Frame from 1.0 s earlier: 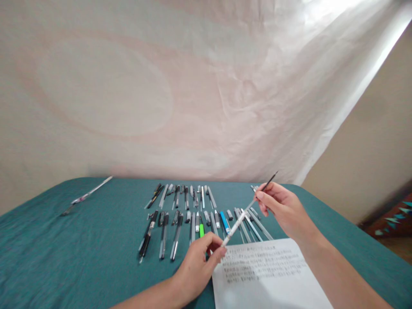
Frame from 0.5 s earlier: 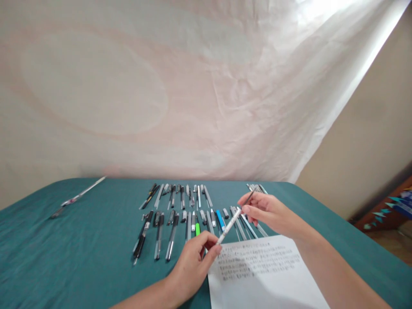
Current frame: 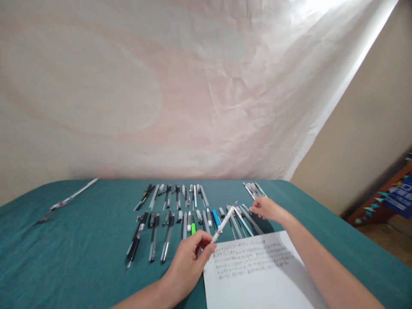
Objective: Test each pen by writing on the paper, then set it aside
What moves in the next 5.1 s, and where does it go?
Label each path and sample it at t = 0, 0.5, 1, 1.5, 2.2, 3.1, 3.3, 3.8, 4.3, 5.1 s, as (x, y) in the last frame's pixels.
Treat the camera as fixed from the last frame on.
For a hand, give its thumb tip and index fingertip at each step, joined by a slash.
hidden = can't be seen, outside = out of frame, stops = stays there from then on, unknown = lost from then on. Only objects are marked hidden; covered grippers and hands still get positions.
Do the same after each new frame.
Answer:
small pen tip cone: hidden (254, 213) (243, 193) (238, 204) (233, 207) (230, 211) (230, 211) (229, 214) (230, 208) (228, 207)
right hand: (251, 209)/(255, 213) (257, 215)/(258, 217) (244, 195)/(240, 193) (241, 200)/(237, 199) (234, 206)/(231, 207) (230, 208)/(226, 208) (230, 208)/(225, 209) (230, 210)/(227, 215) (232, 207)/(224, 206) (230, 207)/(222, 205)

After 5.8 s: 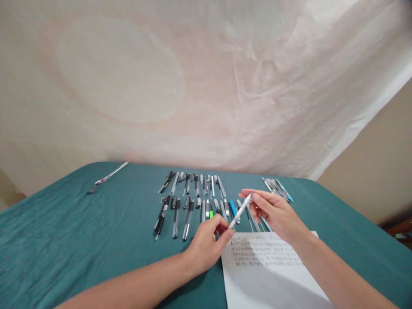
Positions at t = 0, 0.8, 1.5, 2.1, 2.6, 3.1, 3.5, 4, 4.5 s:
white pen with pale teal end: (239, 214) (237, 212) (325, 222) (361, 247) (341, 231) (362, 252) (358, 254) stops
white paper with handwriting: (276, 274) (276, 274) (295, 288) (295, 283) (290, 279) (293, 279) (287, 272) stops
left hand: (232, 230)/(230, 235) (231, 228)/(230, 234) (254, 283)/(265, 268) (253, 282)/(258, 264) (249, 278)/(256, 263) (250, 276)/(256, 262) (251, 277)/(257, 262) (252, 277)/(258, 263) (252, 277)/(261, 262)
right hand: (254, 195)/(242, 194) (255, 195)/(248, 190) (299, 222)/(295, 230) (324, 235)/(322, 237) (315, 226)/(312, 228) (327, 245)/(330, 255) (325, 247)/(328, 256) stops

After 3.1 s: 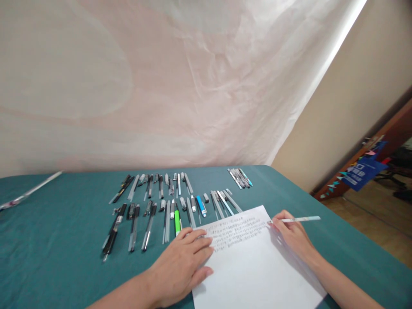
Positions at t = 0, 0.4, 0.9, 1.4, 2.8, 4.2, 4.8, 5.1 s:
white pen with pale teal end: (295, 220) (293, 221) (293, 221) (293, 222) (260, 195) (216, 216) (212, 218) (212, 220)
clear pen cap: (229, 191) (229, 191) (229, 191) (229, 191) (229, 191) (186, 214) (188, 217) (190, 219)
white paper with handwriting: (248, 259) (239, 254) stops
left hand: (211, 271)/(217, 254) (211, 271)/(218, 254) (211, 272)/(219, 255) (212, 272)/(220, 254) (208, 266)/(217, 253) (173, 212)/(179, 217) (174, 213)/(182, 219) (177, 216)/(181, 225)
right hand: (274, 220)/(277, 228) (274, 222)/(276, 229) (273, 223)/(275, 229) (273, 222)/(274, 229) (248, 193)/(243, 195) (204, 208)/(190, 212) (200, 211)/(197, 219) (199, 215)/(199, 225)

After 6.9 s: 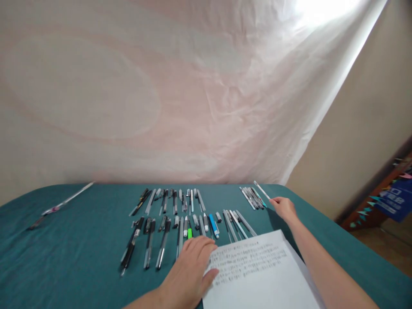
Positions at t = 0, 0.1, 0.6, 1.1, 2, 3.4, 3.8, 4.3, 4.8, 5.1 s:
translucent gray pen: (247, 223) (247, 223) (247, 223) (247, 223) (248, 215) (204, 223) (182, 220) (183, 228) (189, 232) (188, 231)
black ink refill: hidden hidden hidden hidden hidden (242, 204) (222, 234) (222, 242) (224, 240) (223, 234)
left hand: (215, 272)/(221, 252) (214, 269)/(220, 252) (213, 268)/(220, 252) (213, 269)/(221, 254) (213, 267)/(221, 256) (206, 242)/(207, 242) (196, 228)/(196, 230) (198, 230)/(196, 230) (203, 236)/(203, 235) (199, 235)/(199, 230)
right hand: (270, 199)/(271, 202) (272, 203)/(273, 204) (269, 202)/(270, 205) (264, 199)/(265, 201) (252, 224)/(249, 218) (241, 201)/(237, 202) (230, 242)/(228, 248) (233, 247)/(228, 253) (227, 243)/(225, 248) (229, 213)/(224, 221)

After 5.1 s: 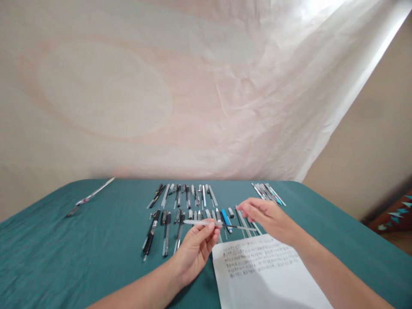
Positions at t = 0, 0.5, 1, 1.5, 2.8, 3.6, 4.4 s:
small dark pen end plug: hidden hidden (256, 215) (237, 219) (223, 224) stops
right hand: (244, 207)/(239, 215) (257, 215)/(252, 216) (259, 219)/(257, 220) (242, 222)/(237, 221) (226, 226)/(224, 228) (226, 227)/(226, 230) (226, 230)/(223, 229)

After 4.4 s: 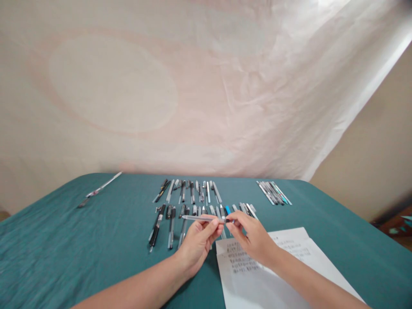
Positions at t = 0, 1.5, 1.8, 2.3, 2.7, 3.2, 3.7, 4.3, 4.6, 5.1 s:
translucent gray pen: (205, 219) (207, 220) (208, 220) (206, 220) (207, 220) (206, 219) (207, 220) (228, 242) (250, 232) (318, 226)
small dark pen end plug: (229, 221) (229, 223) (231, 223) (230, 224) (229, 225) (228, 223) (228, 223) (250, 267) (264, 247) (330, 235)
white paper with handwriting: (276, 274) (276, 274) (276, 274) (276, 274) (276, 274) (276, 274) (276, 274) (276, 274) (276, 274) (285, 281)
left hand: (219, 221)/(219, 220) (221, 223)/(221, 225) (222, 224)/(222, 225) (221, 224)/(221, 225) (221, 222)/(221, 224) (221, 223)/(221, 223) (221, 223)/(221, 223) (243, 255)/(243, 261) (243, 254)/(243, 255) (247, 276)/(247, 275)
right hand: (230, 225)/(227, 224) (228, 226)/(230, 230) (233, 218)/(233, 234) (230, 225)/(231, 229) (230, 227)/(230, 227) (230, 226)/(231, 231) (229, 226)/(230, 233) (229, 246)/(215, 230) (240, 225)/(232, 225) (307, 226)/(301, 221)

